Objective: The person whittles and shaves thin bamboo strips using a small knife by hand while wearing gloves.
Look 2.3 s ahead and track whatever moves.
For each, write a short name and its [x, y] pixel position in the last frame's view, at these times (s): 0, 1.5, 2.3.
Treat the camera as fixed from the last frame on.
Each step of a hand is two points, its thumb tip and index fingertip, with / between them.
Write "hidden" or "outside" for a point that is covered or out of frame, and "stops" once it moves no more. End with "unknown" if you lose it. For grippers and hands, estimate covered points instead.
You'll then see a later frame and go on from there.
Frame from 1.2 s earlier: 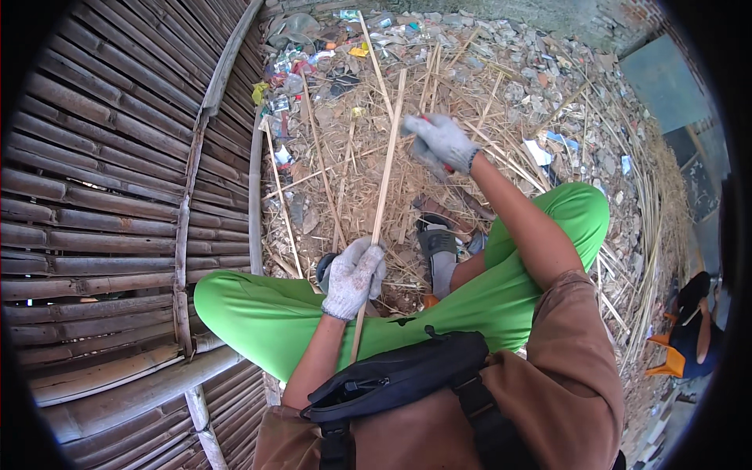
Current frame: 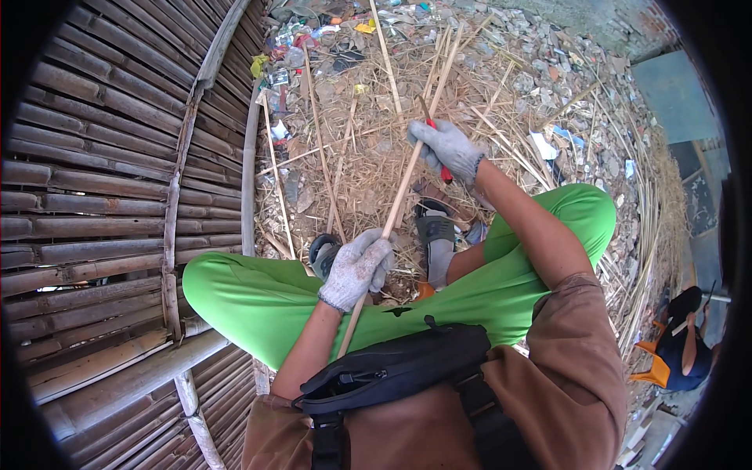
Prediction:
long thin bamboo strip: [399, 197] [357, 203] [387, 223]
small red-handled knife: [436, 139] [425, 164] [410, 204]
left hand: [385, 243]/[393, 242] [308, 241]/[313, 201] [399, 282]/[404, 252]
right hand: [412, 124]/[414, 140] [401, 152]/[412, 165] [406, 208]/[415, 213]

